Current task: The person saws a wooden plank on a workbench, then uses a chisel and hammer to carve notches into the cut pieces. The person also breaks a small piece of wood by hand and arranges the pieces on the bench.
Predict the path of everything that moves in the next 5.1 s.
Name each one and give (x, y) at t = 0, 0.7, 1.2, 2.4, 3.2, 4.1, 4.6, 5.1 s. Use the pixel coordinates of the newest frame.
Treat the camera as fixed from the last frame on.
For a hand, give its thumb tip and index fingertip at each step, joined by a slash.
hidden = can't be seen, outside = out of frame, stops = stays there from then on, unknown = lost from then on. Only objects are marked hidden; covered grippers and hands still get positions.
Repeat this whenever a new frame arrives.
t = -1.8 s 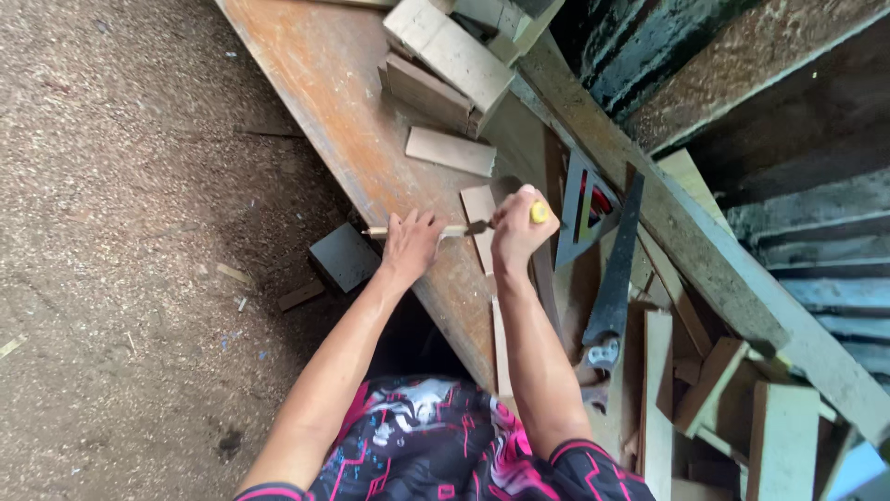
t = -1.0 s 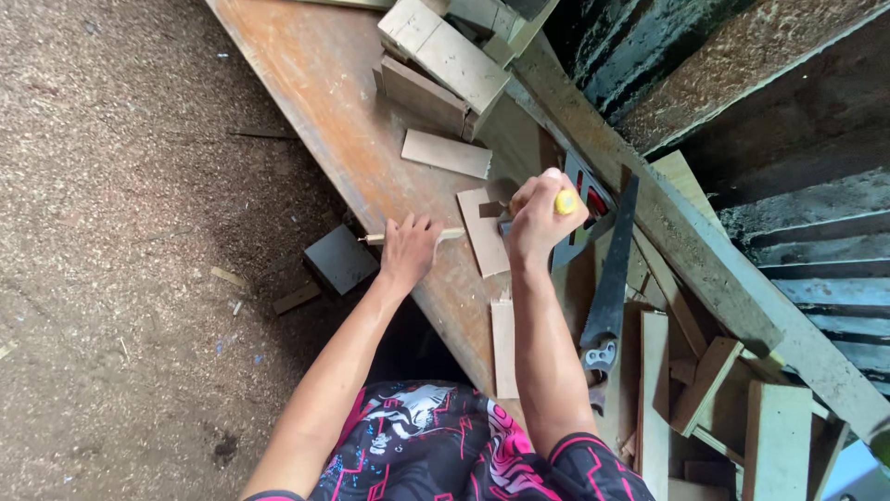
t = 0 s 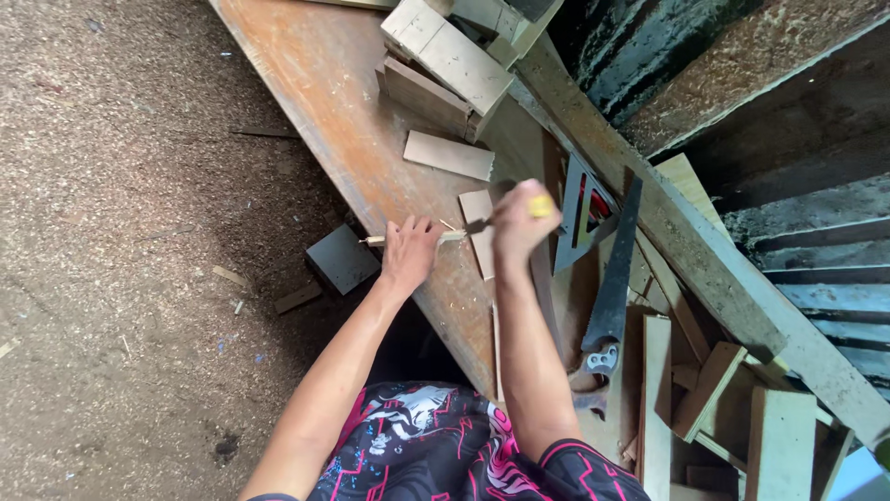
chisel with yellow-capped handle: (509, 216) (522, 206) (511, 206) (515, 236) (510, 200) (494, 207) (490, 210) (492, 200)
left hand: (432, 241)/(437, 231) (432, 238)/(435, 230) (434, 238)/(435, 229) (448, 243)/(441, 230) (446, 235)/(433, 231) stops
right hand: (530, 179)/(511, 207) (537, 173)/(522, 203) (522, 176)/(508, 205) (528, 206)/(519, 233) (524, 167)/(507, 196) (503, 168)/(490, 195) stops

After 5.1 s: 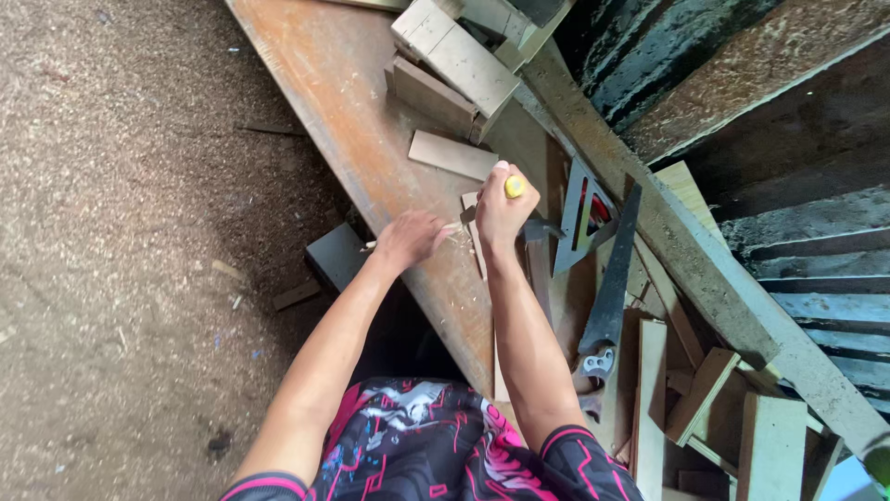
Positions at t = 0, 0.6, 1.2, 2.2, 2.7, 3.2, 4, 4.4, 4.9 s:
chisel with yellow-capped handle: (492, 199) (501, 197) (505, 229) (516, 228) (517, 243) (522, 239) (467, 186) (459, 178) (446, 167)
small thin wooden plank: (413, 235) (412, 239) (413, 257) (414, 258) (415, 260) (431, 223) (393, 207) stops
left hand: (449, 234)/(437, 235) (447, 236)/(436, 237) (445, 272)/(441, 245) (448, 275)/(434, 235) (446, 276)/(447, 240) (446, 232)/(402, 192) (411, 213)/(408, 201) stops
right hand: (499, 165)/(488, 193) (512, 168)/(496, 195) (514, 204)/(507, 229) (535, 199)/(527, 226) (538, 213)/(532, 240) (542, 212)/(535, 243) (488, 166)/(475, 194) (471, 156)/(458, 183) (458, 139)/(443, 164)

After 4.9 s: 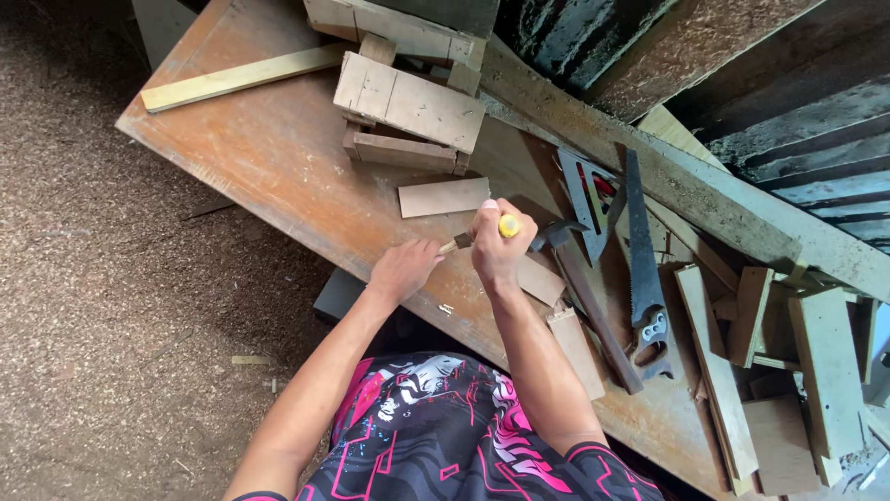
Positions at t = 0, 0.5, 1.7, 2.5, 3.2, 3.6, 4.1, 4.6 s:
chisel with yellow-capped handle: (487, 232) (500, 225) (504, 228) (499, 235) (500, 237) (514, 226) (502, 231) (502, 224)
left hand: (441, 260)/(429, 253) (441, 260)/(432, 253) (439, 260)/(429, 253) (442, 276)/(435, 233) (443, 253)/(427, 248) stops
right hand: (491, 200)/(482, 230) (500, 200)/(492, 227) (515, 204)/(503, 232) (504, 205)/(497, 232) (512, 210)/(506, 241) (524, 195)/(514, 224) (519, 188)/(510, 217) (507, 191)/(498, 220)

